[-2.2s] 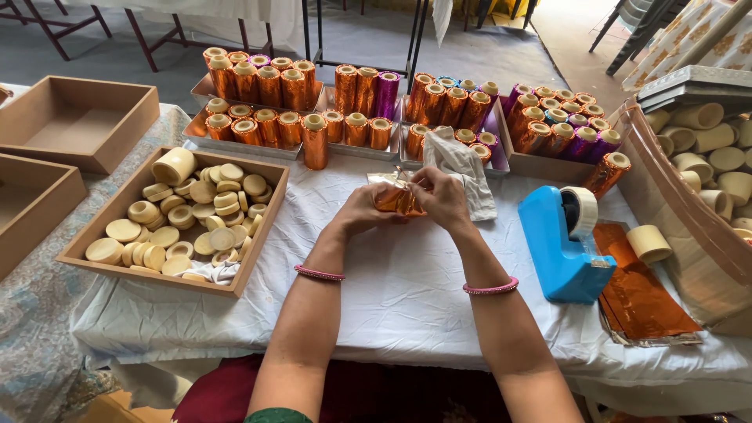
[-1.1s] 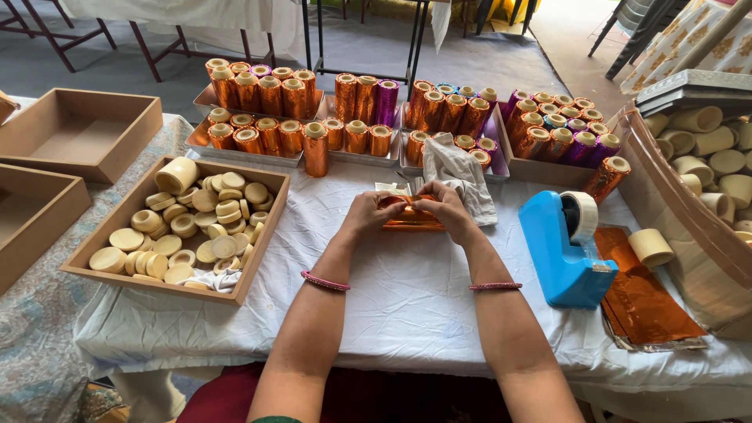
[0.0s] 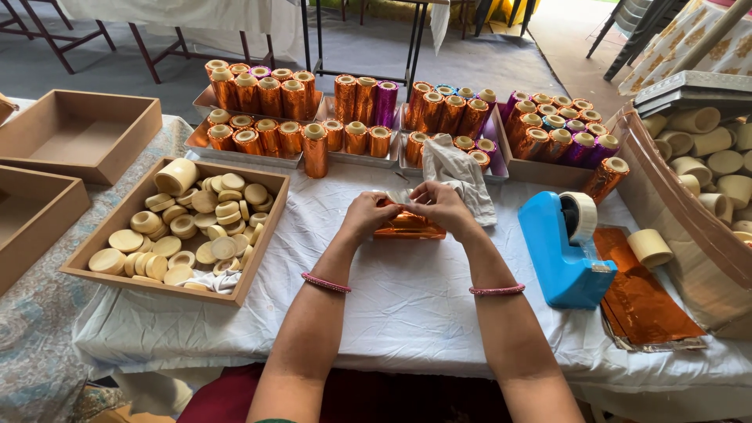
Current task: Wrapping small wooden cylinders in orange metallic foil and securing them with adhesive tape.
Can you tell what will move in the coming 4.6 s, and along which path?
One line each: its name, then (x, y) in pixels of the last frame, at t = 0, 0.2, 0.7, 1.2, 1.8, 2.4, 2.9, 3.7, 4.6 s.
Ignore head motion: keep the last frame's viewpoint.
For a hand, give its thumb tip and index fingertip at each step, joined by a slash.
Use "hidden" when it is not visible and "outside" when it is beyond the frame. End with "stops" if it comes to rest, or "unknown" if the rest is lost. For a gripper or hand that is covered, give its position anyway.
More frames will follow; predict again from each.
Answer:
left hand: (401, 207)/(397, 208) (401, 207)/(396, 211) (399, 206)/(396, 207) (406, 210)/(397, 200) (406, 228)/(400, 203) (404, 234)/(401, 208) (403, 250)/(398, 212) (407, 234)/(398, 210) (406, 228)/(401, 207)
right hand: (409, 202)/(413, 198) (415, 204)/(416, 194) (409, 221)/(404, 195) (411, 220)/(409, 192) (407, 209)/(410, 200) (408, 210)/(410, 214) (409, 222)/(407, 218) (412, 210)/(411, 214) (412, 220)/(411, 213)

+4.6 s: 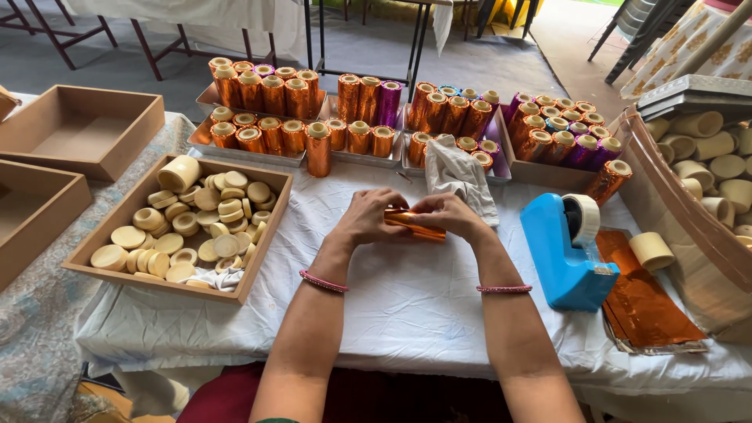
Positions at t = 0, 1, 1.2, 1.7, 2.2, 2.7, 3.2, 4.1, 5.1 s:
wooden cylinder in orange foil: (410, 223) (393, 214) (391, 214) (395, 209) (395, 211) (394, 213) (393, 213) (391, 210) (391, 204)
left hand: (407, 227)/(402, 206) (396, 220)/(386, 202) (395, 220)/(390, 200) (384, 221)/(388, 196) (389, 211)/(390, 198) (386, 210)/(390, 195) (386, 211)/(391, 198) (386, 206)/(389, 196) (391, 213)/(387, 199)
right hand: (413, 219)/(412, 213) (402, 231)/(402, 204) (401, 233)/(403, 213) (406, 224)/(400, 198) (406, 208)/(399, 199) (402, 207)/(400, 199) (397, 209)/(399, 202) (400, 206)/(397, 201) (404, 215)/(395, 199)

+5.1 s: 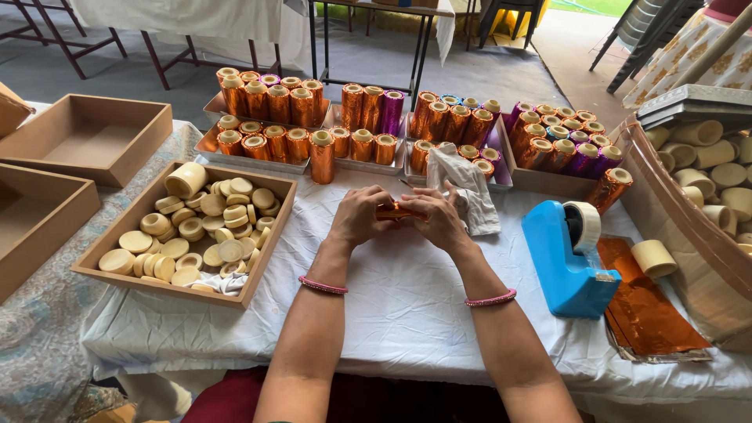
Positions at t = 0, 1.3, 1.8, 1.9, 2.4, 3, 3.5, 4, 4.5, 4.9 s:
wooden cylinder in orange foil: (395, 211) (417, 210) (421, 210) (421, 210) (422, 209) (415, 207) (401, 214) stops
strip of clear tape: hidden hidden (621, 254) (622, 256) (621, 280) hidden hidden (395, 199) (401, 186) (400, 188)
left hand: (395, 220)/(391, 206) (415, 222)/(406, 210) (411, 219)/(406, 208) (411, 218)/(406, 207) (410, 216)/(407, 206) (407, 213)/(404, 205) (395, 219)/(400, 198) (395, 205)/(393, 189) (393, 200)/(390, 196) (396, 203)/(391, 201)
right hand: (408, 223)/(399, 206) (617, 265)/(612, 276) (632, 262)/(624, 264) (640, 263)/(630, 266) (631, 289)/(622, 292) (572, 326)/(578, 324) (410, 188)/(417, 176) (403, 205)/(401, 203) (401, 209)/(409, 185) (401, 208)/(403, 200)

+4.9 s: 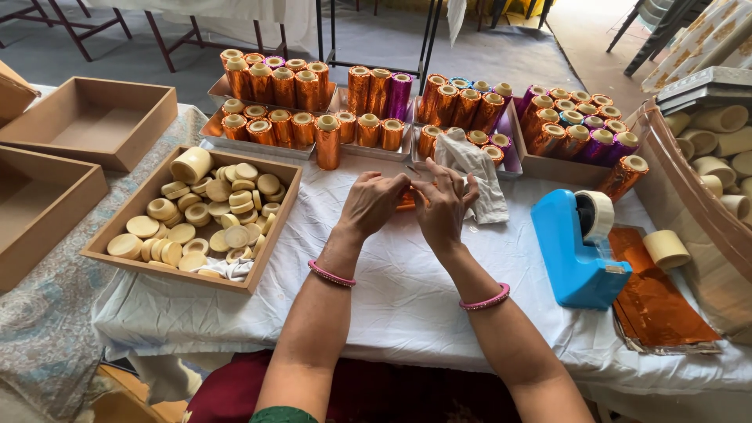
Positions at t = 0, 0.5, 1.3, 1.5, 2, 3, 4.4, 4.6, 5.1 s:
wooden cylinder in orange foil: (407, 199) (406, 200) (409, 200) (409, 199) (407, 201) (404, 197) (416, 184) stops
left hand: (405, 187)/(401, 184) (407, 186)/(402, 184) (406, 183)/(404, 180) (406, 182)/(402, 179) (407, 182)/(403, 177) (403, 177)/(399, 176) (409, 201)/(405, 147) stops
right hand: (410, 191)/(412, 183) (408, 191)/(412, 191) (408, 189)/(412, 187) (407, 192)/(419, 173) (410, 189)/(414, 173) (405, 196)/(406, 195) (442, 186)/(410, 185) stops

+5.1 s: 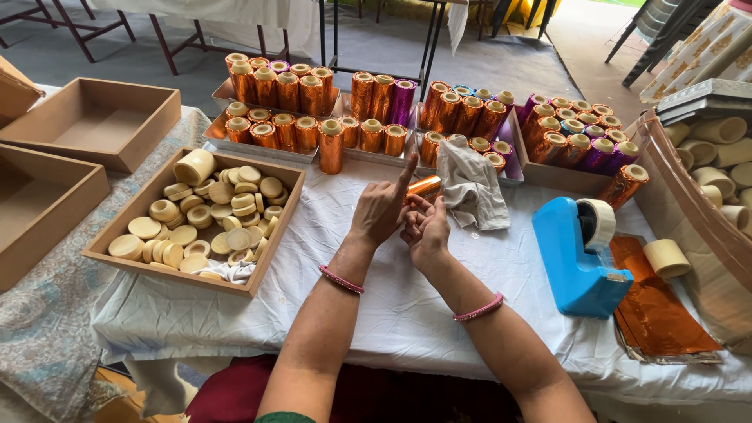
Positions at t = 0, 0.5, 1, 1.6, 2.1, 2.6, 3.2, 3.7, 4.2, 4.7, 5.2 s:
wooden cylinder in orange foil: (417, 189) (418, 186) (414, 188) (412, 196) (405, 184) (404, 195) (405, 197) (401, 197) (404, 195) (412, 203) (410, 199)
left hand: (412, 206)/(408, 155) (413, 203)/(409, 156) (406, 199)/(403, 154) (407, 208)/(409, 157) (409, 193)/(352, 143) (411, 208)/(388, 147) (410, 212)/(379, 158) (404, 207)/(394, 157) (405, 208)/(379, 150) stops
right hand: (442, 196)/(410, 197) (442, 195)/(420, 196) (416, 205)/(405, 191) (421, 209)/(417, 170) (398, 201)/(428, 162) (411, 211)/(412, 193) (406, 210)/(415, 182) (403, 207)/(405, 204) (404, 205)/(412, 180) (413, 197)/(432, 176) (419, 198)/(432, 183)

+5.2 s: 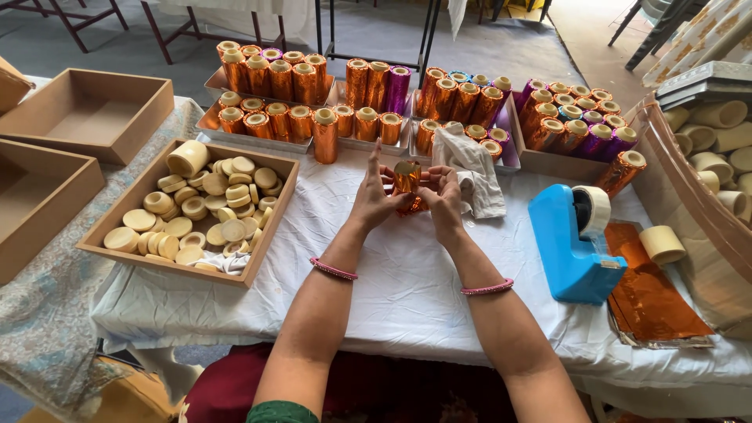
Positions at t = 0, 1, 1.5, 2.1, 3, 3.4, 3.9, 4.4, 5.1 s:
left hand: (414, 195)/(376, 138) (414, 194)/(389, 137) (411, 192)/(392, 137) (411, 195)/(391, 137) (410, 192)/(394, 137) (413, 198)/(403, 141) stops
right hand: (417, 185)/(430, 170) (421, 180)/(420, 177) (417, 186)/(414, 175) (415, 187)/(413, 181) (413, 190)/(407, 178) (413, 178)/(413, 155) (410, 180)/(409, 177) stops

